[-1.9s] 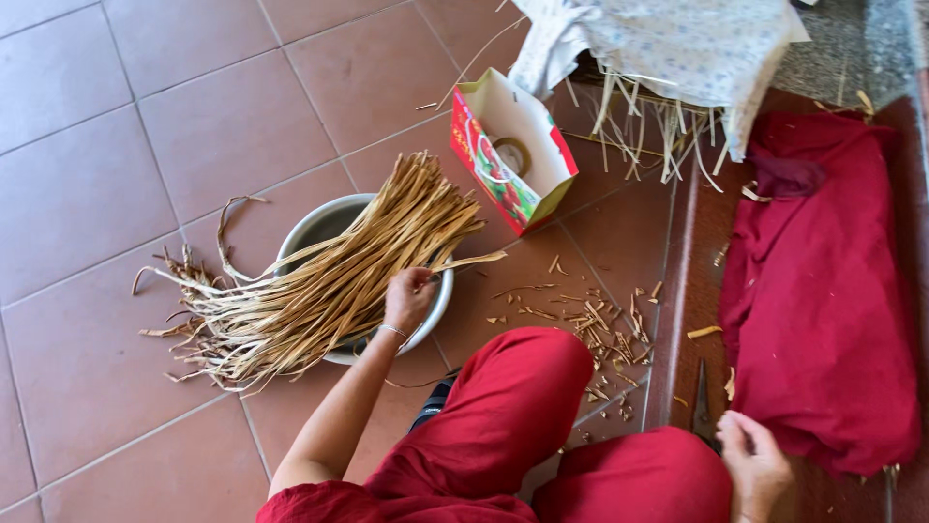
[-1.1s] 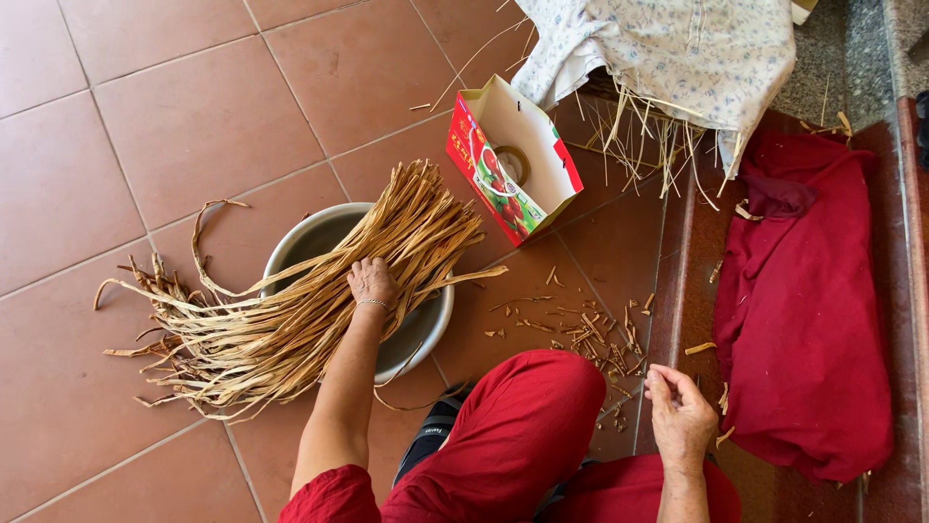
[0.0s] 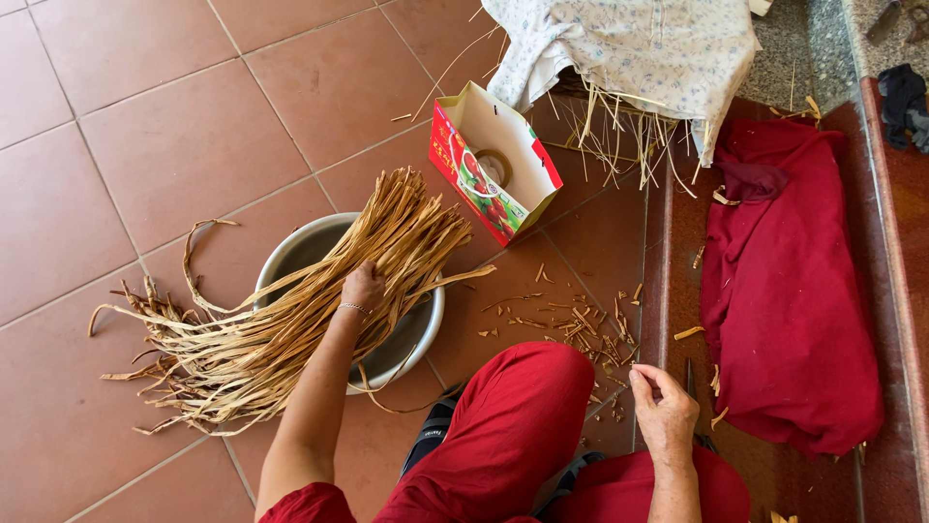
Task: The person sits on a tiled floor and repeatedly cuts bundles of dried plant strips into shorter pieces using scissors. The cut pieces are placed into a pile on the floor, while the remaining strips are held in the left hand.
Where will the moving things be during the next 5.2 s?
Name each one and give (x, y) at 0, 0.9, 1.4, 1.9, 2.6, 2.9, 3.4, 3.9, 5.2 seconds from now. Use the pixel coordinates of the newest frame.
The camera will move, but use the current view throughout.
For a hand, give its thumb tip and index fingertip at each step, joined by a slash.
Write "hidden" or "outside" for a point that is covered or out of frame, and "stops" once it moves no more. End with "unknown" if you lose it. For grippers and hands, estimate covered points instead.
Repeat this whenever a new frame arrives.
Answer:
black-handled scissors: (690, 386) (690, 386) (690, 386) (690, 386) (690, 386) (673, 419) (675, 424) (672, 440) (658, 436)
small bunch of dried plant strips: (366, 291) (395, 293) (516, 387) (607, 343) (566, 352) (551, 352) (563, 352) stops
left hand: (388, 265)/(382, 263) (419, 282)/(422, 295) (506, 395)/(514, 385) (613, 381)/(643, 329) (587, 355)/(584, 366) (578, 352)/(571, 362) (594, 360)/(590, 358) (592, 354)/(591, 351) (591, 348)/(586, 345)
right hand: (634, 373)/(636, 367) (603, 383)/(588, 374) (599, 384)/(594, 354) (674, 365)/(673, 357) (638, 399)/(652, 393) (627, 436)/(649, 422) (633, 410)/(669, 417) (627, 437)/(603, 399) (614, 433)/(596, 389)

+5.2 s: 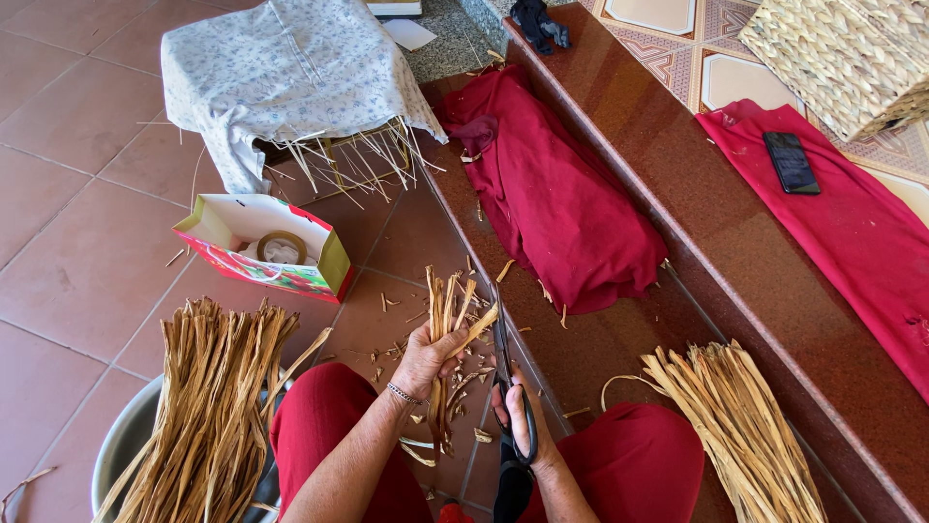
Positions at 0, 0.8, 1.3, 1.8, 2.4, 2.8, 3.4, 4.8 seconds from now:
black-handled scissors: (505, 372) (519, 367) (517, 375) (530, 373) (506, 374) (511, 377) (495, 381) (506, 375)
left hand: (463, 331)/(461, 332) (463, 329)/(462, 340) (470, 345)/(470, 347) (467, 332)/(469, 332) (470, 334)/(472, 341) (475, 334)/(477, 338) (458, 325)/(464, 328) (471, 336)/(481, 345)
right hand: (518, 385)/(497, 359) (532, 373)/(506, 355) (525, 383)/(502, 357) (534, 383)/(515, 358) (517, 383)/(498, 358) (518, 382)/(496, 370) (506, 390)/(486, 369) (517, 383)/(499, 365)

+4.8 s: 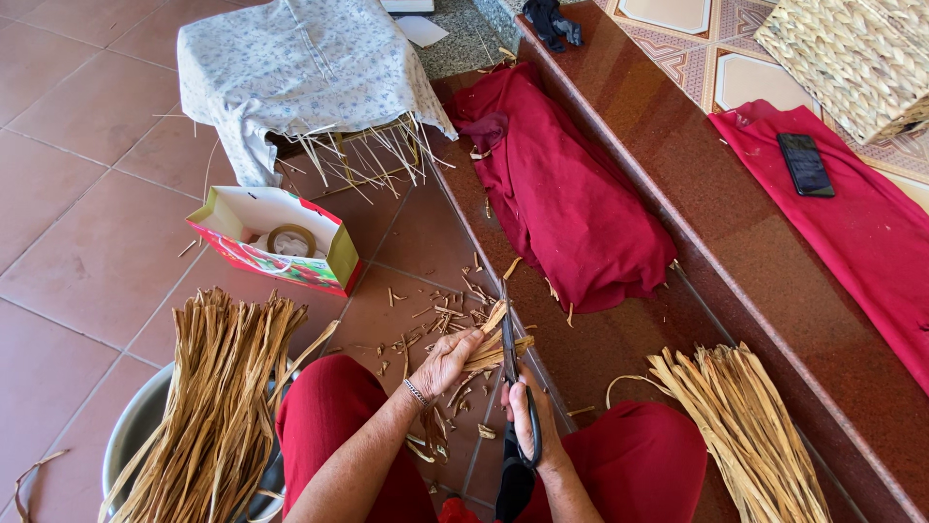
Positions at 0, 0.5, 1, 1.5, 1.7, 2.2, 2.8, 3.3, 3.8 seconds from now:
black-handled scissors: (511, 372) (515, 373) (525, 371) (556, 352) (565, 352) stops
small bunch of dried plant strips: (459, 359) (458, 359) (459, 358) (441, 342) (444, 346) (488, 353) (483, 365) (443, 364) (434, 360)
left hand: (476, 333)/(487, 342) (475, 334)/(486, 337) (478, 332)/(487, 334) (448, 311)/(457, 334) (456, 316)/(463, 341) (508, 355)/(508, 329) (473, 350)/(510, 364) (423, 288)/(428, 300) (410, 267)/(422, 264)
right hand: (521, 380)/(504, 363) (521, 381)/(509, 362) (534, 378)/(508, 369) (548, 365)/(569, 335) (562, 369)/(577, 331) (507, 346)/(504, 331) (533, 364)/(528, 367) (479, 480)/(477, 466) (455, 514)/(458, 502)

